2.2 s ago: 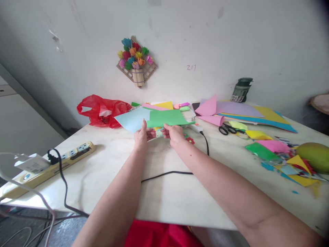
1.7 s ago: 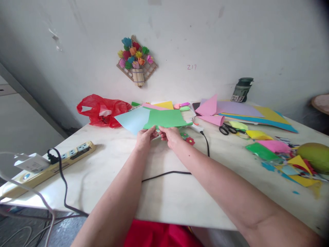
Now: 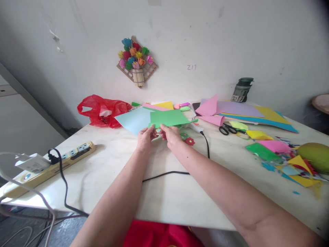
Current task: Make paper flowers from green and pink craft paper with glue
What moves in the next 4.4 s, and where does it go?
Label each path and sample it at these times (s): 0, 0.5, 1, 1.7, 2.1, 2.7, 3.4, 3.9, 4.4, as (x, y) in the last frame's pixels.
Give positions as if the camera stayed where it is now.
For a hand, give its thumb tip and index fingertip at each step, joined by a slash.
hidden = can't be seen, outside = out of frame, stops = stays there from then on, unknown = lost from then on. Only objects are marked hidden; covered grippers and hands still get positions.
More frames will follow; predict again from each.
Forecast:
green craft paper sheet: (168, 118) (166, 118) (165, 119) (174, 114) (172, 116) (172, 115) (163, 102) (165, 116) (163, 116)
black-handled scissors: (231, 129) (231, 129) (231, 129) (231, 129) (231, 129) (231, 129) (231, 129) (231, 129) (221, 129)
left hand: (154, 126)/(153, 131) (154, 125)/(155, 130) (156, 125)/(157, 128) (167, 120)/(166, 122) (172, 123)/(172, 124) (177, 122)/(177, 122) (171, 107)/(169, 105) (173, 126)/(172, 124) (172, 124)/(171, 124)
right hand: (162, 124)/(163, 129) (163, 122)/(163, 128) (169, 118)/(168, 126) (188, 114)/(186, 122) (184, 119)/(182, 124) (182, 121)/(182, 124) (219, 111)/(216, 119) (225, 128)/(226, 125) unknown

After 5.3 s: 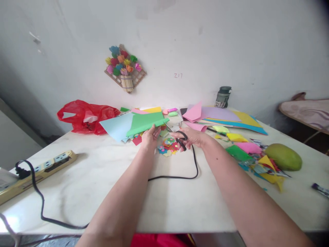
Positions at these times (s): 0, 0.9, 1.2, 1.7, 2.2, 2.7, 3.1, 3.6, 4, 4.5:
green craft paper sheet: (147, 122) (148, 124) (148, 124) (148, 124) (149, 123) (153, 123) (156, 125) stops
black-handled scissors: (178, 137) (171, 136) (171, 135) (171, 135) (170, 136) (169, 135) (171, 138) (171, 141) (170, 142) (169, 143)
right hand: (171, 135)/(177, 140) (166, 130)/(168, 137) (165, 131)/(168, 137) (164, 133)/(169, 138) (166, 132)/(169, 138) (171, 135)/(171, 140) (173, 142)/(173, 144) (171, 142)/(171, 146) (170, 144)/(172, 148) (169, 145)/(173, 149)

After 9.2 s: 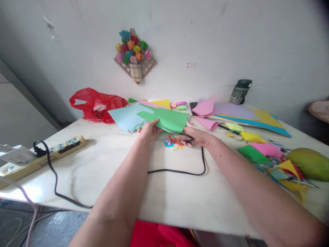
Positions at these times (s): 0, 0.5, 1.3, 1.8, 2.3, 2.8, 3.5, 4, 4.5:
left hand: (160, 120)/(160, 119) (159, 120)/(160, 119) (159, 121)/(160, 119) (155, 118)/(155, 116) (153, 117)/(153, 116) (152, 117)/(152, 116) (154, 118)/(154, 117) stops
right hand: (176, 141)/(181, 141) (176, 141)/(182, 141) (178, 142)/(183, 142) (179, 142)/(183, 141) (181, 139)/(178, 124) (181, 137)/(182, 125) (179, 138)/(179, 140) (172, 136)/(176, 140) (174, 134)/(177, 137)

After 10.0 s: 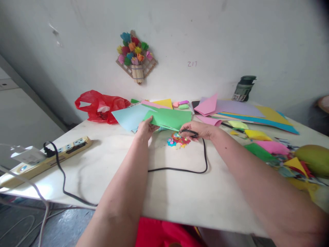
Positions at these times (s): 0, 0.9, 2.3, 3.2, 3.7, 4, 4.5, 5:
left hand: (153, 117)/(154, 117) (155, 117)/(156, 118) (157, 118)/(158, 119) (154, 119)/(156, 120) (157, 119)/(158, 121) (157, 119)/(158, 120) (157, 119)/(158, 120) (159, 120)/(160, 121)

